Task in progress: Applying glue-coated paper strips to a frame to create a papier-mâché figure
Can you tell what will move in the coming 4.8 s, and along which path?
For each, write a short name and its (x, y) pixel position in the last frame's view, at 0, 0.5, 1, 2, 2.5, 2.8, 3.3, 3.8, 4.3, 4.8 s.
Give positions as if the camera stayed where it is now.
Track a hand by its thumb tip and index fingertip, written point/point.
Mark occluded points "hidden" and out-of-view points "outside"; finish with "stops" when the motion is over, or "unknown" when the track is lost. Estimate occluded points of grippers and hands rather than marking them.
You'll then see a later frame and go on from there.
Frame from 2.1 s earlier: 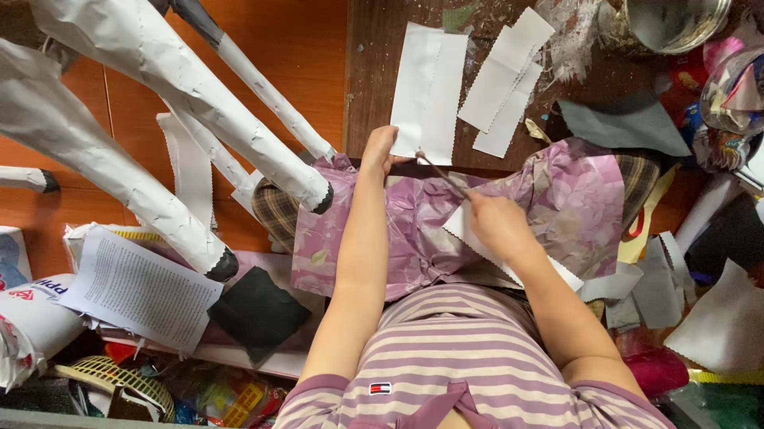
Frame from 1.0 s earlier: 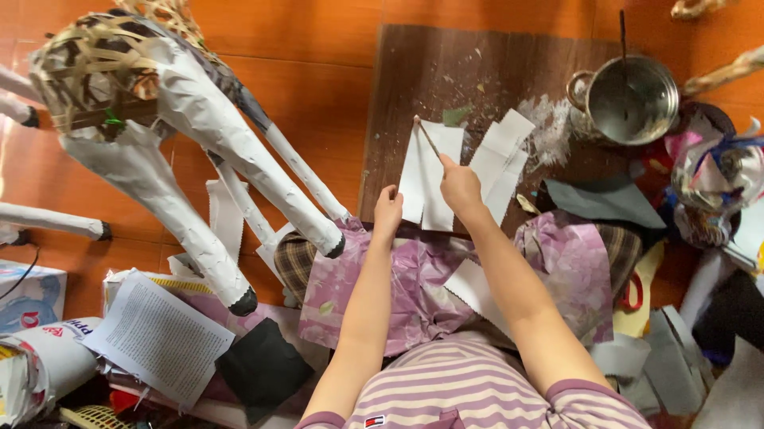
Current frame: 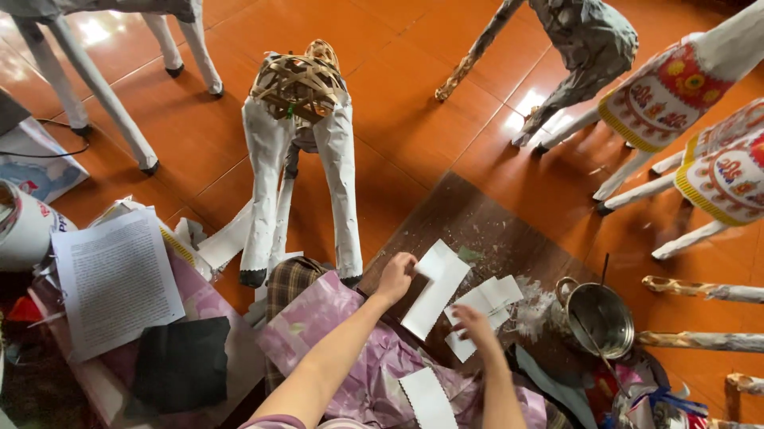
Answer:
white paper strip: (432, 272) (450, 267) (451, 317) (291, 125) (287, 121) (282, 118) (285, 112) (282, 111) (279, 103) (272, 109)
left hand: (407, 273)/(418, 268) (445, 281)/(448, 274) (437, 323)/(438, 317) (224, 126)/(230, 138) (228, 112)/(239, 127) (227, 108)/(241, 127) (239, 105)/(248, 118) (249, 115)/(269, 117) (254, 118)/(280, 127) (249, 128)/(277, 144)
right hand: (455, 309)/(450, 305) (455, 321)/(450, 312) (455, 318)/(451, 313) (363, 114)/(363, 113) (363, 119)/(356, 132) (356, 121)/(351, 136) (353, 120)/(349, 133) (351, 121)/(347, 135) (348, 126)/(349, 104) (344, 132)/(343, 112)

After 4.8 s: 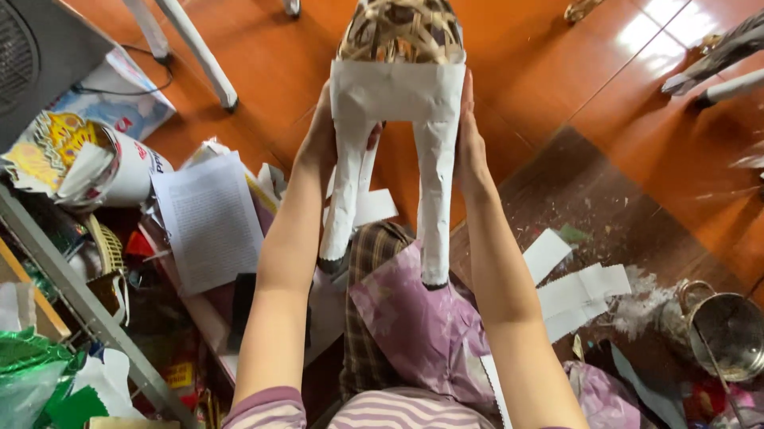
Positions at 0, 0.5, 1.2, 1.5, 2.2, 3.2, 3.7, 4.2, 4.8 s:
wooden glue stick: (714, 363) (714, 363) (714, 363) (714, 363) (714, 363) (717, 351) (688, 350) (685, 338) (573, 295)
white paper strip: (368, 209) (359, 219) (365, 206) (413, 197) (540, 279) (504, 259) (500, 256) (498, 254) (504, 254)
left hand: (341, 83)/(369, 102) (344, 81)/(379, 107) (329, 74)/(385, 109) (293, 165)/(316, 161) (515, 300)/(520, 286) (484, 272)/(488, 268) (481, 277)/(486, 269) (478, 274)/(485, 268) (487, 273)/(485, 265)
right hand: (466, 108)/(462, 73) (364, 224)/(357, 198) (370, 223)/(366, 191) (430, 233)/(433, 209) (552, 287)/(572, 269) (702, 382)/(723, 385) (674, 377)/(685, 370) (659, 367)/(649, 358) (569, 332)/(573, 312)

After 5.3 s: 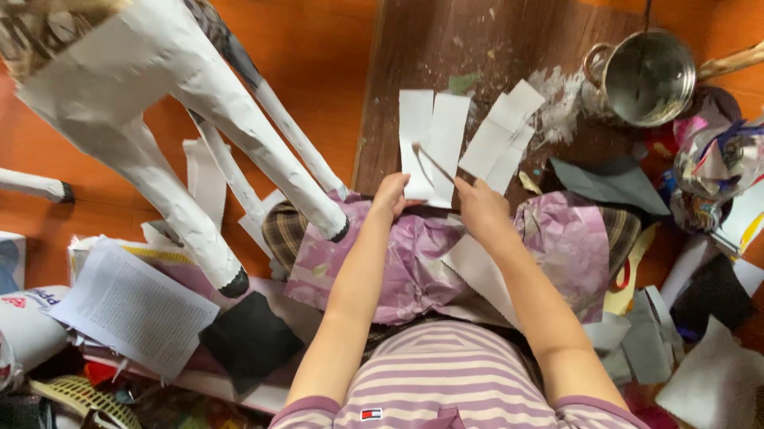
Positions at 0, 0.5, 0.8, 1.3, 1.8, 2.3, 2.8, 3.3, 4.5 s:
wooden glue stick: (437, 166) (446, 216) (451, 140) (445, 121) (534, 114) (622, 107) stops
white paper strip: (417, 143) (416, 142) (414, 142) (413, 144) (413, 149) (417, 164) (412, 172) stops
left hand: (408, 172)/(406, 172) (406, 169)/(407, 171) (407, 169)/(404, 170) (406, 169)/(402, 169) (407, 172)/(403, 169) (413, 188)/(421, 186) (408, 183)/(411, 188) (421, 197)/(424, 178) (396, 211)/(399, 200)
right hand: (463, 197)/(456, 183) (480, 258)/(470, 243) (477, 193)/(467, 162) (467, 161)/(452, 138) (526, 129)/(539, 111) (531, 157)/(533, 144) (432, 216)/(430, 218) (433, 215)/(425, 205) (436, 214)/(431, 195)

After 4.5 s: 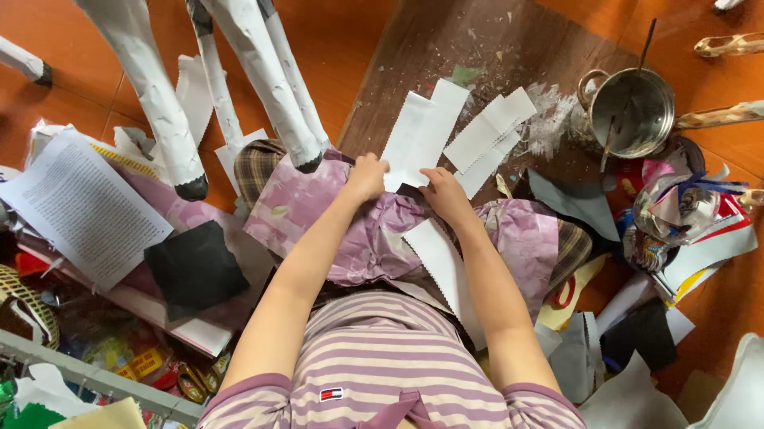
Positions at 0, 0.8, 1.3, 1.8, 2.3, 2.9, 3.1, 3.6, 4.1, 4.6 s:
bamboo and paper horse frame: (191, 30) (191, 30) (191, 30) (191, 30) (191, 30) outside outside outside outside outside
white paper strip: (407, 141) (416, 112) (411, 108) outside outside outside outside outside outside (288, 80)
left hand: (380, 181)/(386, 172) (396, 125)/(395, 119) (363, 121)/(369, 104) outside outside outside outside outside outside outside
right hand: (419, 191)/(419, 171) (416, 199)/(421, 195) (404, 153)/(405, 127) outside outside outside outside outside outside outside

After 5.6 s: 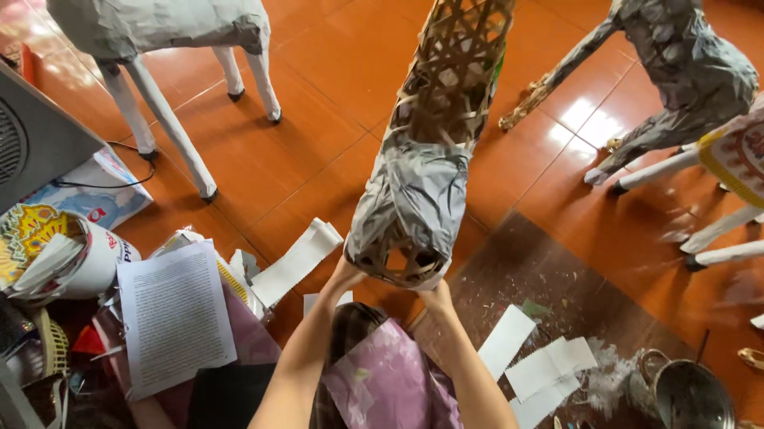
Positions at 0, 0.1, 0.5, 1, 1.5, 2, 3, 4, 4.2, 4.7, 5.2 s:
bamboo and paper horse frame: (420, 173) (422, 163) (419, 162) (427, 162) (426, 193) stops
wooden glue stick: (669, 417) (669, 417) (669, 417) (669, 417) (669, 417) (669, 417) (669, 417) (644, 420) (636, 418) (528, 369) (470, 366)
white paper strip: (506, 341) (506, 341) (506, 341) (506, 341) (490, 351) (498, 357) (483, 354) (478, 340) (465, 329) (460, 336) (457, 336)
left hand: (381, 260)/(371, 250) (379, 262)/(369, 257) (385, 267)/(371, 259) (392, 273)/(364, 239) (481, 364)/(480, 361) (474, 376)/(468, 367) (474, 389)/(468, 382) (470, 369)/(471, 364) (465, 368)/(468, 358) (459, 359)/(452, 356) (453, 371)/(455, 363)
right hand: (408, 284)/(415, 273) (412, 280)/(417, 269) (402, 282)/(410, 278) (433, 316)/(444, 291) (467, 395)/(478, 378) (483, 391)/(486, 384) (513, 399)/(509, 381) outside outside outside/(551, 407) (496, 424)/(490, 394)

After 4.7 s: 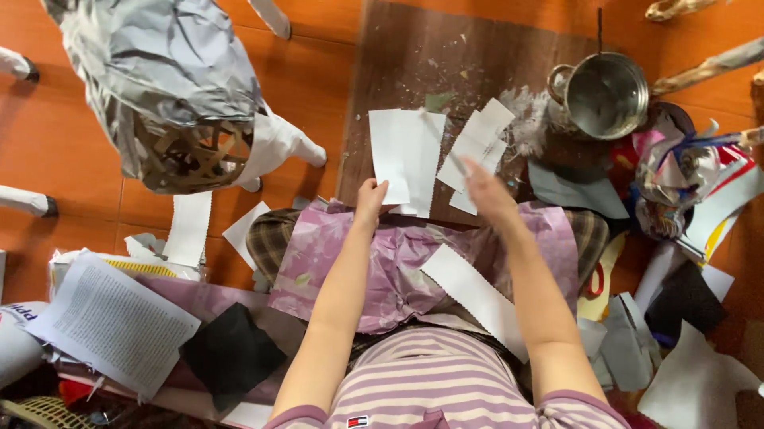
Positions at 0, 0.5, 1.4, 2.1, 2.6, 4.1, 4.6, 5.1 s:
wooden glue stick: (446, 143) (395, 175) (425, 217) (415, 132) hidden (574, 149) stops
white paper strip: (389, 156) (382, 157) (380, 157) (379, 160) (382, 171) (269, 243) (209, 211) (218, 206)
left hand: (385, 178)/(382, 180) (385, 191)/(386, 183) (372, 183)/(375, 180) (371, 186)/(372, 183) (378, 188)/(381, 180) (225, 275)/(220, 264) (110, 215)/(133, 204) (123, 194)/(142, 189)
right hand: (471, 183)/(461, 163) (428, 208)/(412, 189) (460, 249)/(453, 240) (436, 169)/(417, 150) (550, 155)/(557, 137) (342, 202)/(337, 198) (252, 151)/(252, 149) (259, 142)/(262, 144)

